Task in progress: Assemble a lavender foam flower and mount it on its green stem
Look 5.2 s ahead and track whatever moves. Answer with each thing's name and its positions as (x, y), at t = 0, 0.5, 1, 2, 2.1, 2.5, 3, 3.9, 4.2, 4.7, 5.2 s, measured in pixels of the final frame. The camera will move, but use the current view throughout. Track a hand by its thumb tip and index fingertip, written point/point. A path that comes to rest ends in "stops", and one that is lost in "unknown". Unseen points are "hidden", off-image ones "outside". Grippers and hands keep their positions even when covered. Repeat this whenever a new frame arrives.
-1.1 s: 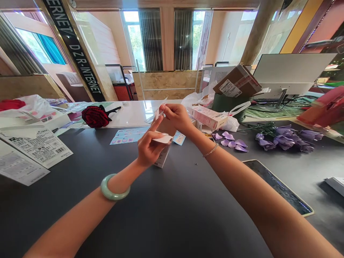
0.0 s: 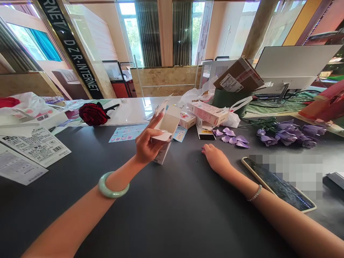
right hand: (204, 152)/(206, 153) (205, 155)/(206, 154) (207, 150)/(208, 151) (208, 159)/(212, 159) (208, 159)/(211, 161) (212, 160)/(213, 161) (167, 115)/(165, 120) (198, 151)/(202, 151) (199, 151)/(202, 151) (208, 153)/(205, 153) (194, 162)/(198, 162)

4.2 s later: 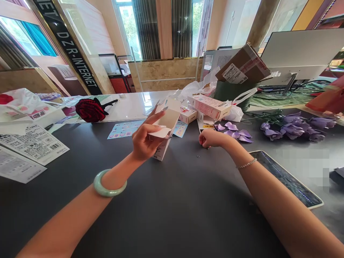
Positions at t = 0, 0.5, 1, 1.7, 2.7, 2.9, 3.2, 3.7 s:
white carton with purple flower print: (166, 132) (166, 131) (166, 131) (166, 132) (158, 135) (141, 132) (87, 118) (80, 127)
left hand: (167, 137)/(162, 133) (167, 138)/(161, 133) (167, 138)/(161, 133) (167, 137)/(162, 133) (150, 127)/(152, 129) (119, 113)/(122, 117) (72, 109)/(76, 107) (70, 114)/(65, 110)
right hand: (201, 147)/(203, 147) (210, 148)/(207, 149) (195, 158)/(199, 158) (201, 151)/(202, 150) (175, 112)/(172, 114) (174, 118)/(172, 120) (172, 134)/(170, 138) (202, 129)/(213, 124)

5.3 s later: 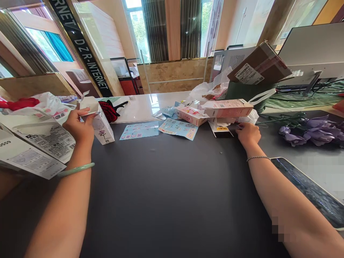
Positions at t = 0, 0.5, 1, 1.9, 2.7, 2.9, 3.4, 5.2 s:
white carton with purple flower print: (101, 123) (101, 120) (147, 135) (181, 156) (181, 154) (181, 154) (181, 150) (176, 148)
bunch of lavender foam petals: (240, 128) (239, 126) (247, 97) hidden hidden hidden hidden hidden
left hand: (96, 112)/(88, 114) (61, 97)/(54, 109) (129, 104)/(123, 104) (183, 142)/(172, 136) (178, 133)/(166, 131) (177, 132)/(166, 130) (174, 129)/(164, 129) (166, 125)/(158, 123)
right hand: (235, 128)/(236, 127) (238, 115)/(236, 118) (237, 88)/(239, 89) (182, 125)/(190, 134) (175, 102)/(177, 119) (180, 99)/(179, 117) (198, 122)/(206, 125) (222, 132)/(228, 128)

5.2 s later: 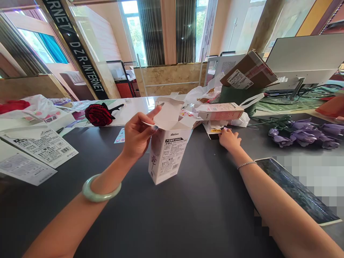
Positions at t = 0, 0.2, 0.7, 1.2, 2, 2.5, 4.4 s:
white carton with purple flower print: (168, 150) (169, 150) (168, 151) (168, 152) (110, 134) (87, 127) (87, 127)
white carton with pink flower print: (48, 146) (48, 146) (48, 146) (48, 146) (48, 146) (35, 149) (184, 156)
right hand: (215, 134)/(221, 130) (220, 134)/(224, 133) (194, 121)/(185, 130) (190, 121)/(177, 126) (196, 154)/(186, 140) (201, 154)/(190, 139) (198, 152)/(191, 149)

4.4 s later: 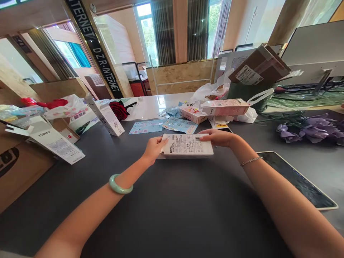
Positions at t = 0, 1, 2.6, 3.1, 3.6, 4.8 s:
white carton with pink flower print: (187, 145) (192, 141) (189, 133) (185, 130) (187, 131) (193, 126)
left hand: (171, 139)/(171, 142) (167, 133)/(169, 135) unknown
right hand: (198, 141)/(194, 140) (200, 127)/(197, 131) (218, 120)/(206, 117) (192, 129)/(185, 122) (179, 138)/(183, 130) (180, 137)/(191, 129)

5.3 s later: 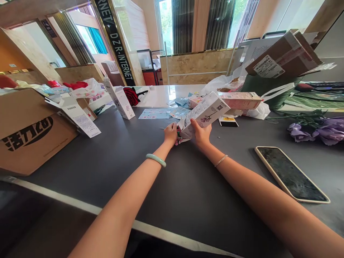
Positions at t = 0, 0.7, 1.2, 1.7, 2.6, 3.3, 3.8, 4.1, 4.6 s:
white carton with pink flower print: (203, 116) (211, 114) (215, 113) (217, 112) (225, 106) (226, 103) (224, 103) (222, 103) (227, 102)
pile of pink, red and green building pieces: (179, 136) (182, 136) (184, 136) (196, 136) stops
left hand: (179, 123)/(177, 123) (181, 124)/(179, 123) (182, 124)/(180, 122) (183, 125)/(181, 123) (184, 125)/(182, 123) stops
right hand: (191, 119)/(201, 115) (200, 117)/(207, 112) (203, 115)/(210, 111) (207, 113)/(213, 108) (214, 110)/(220, 105) (213, 108)/(222, 99) unknown

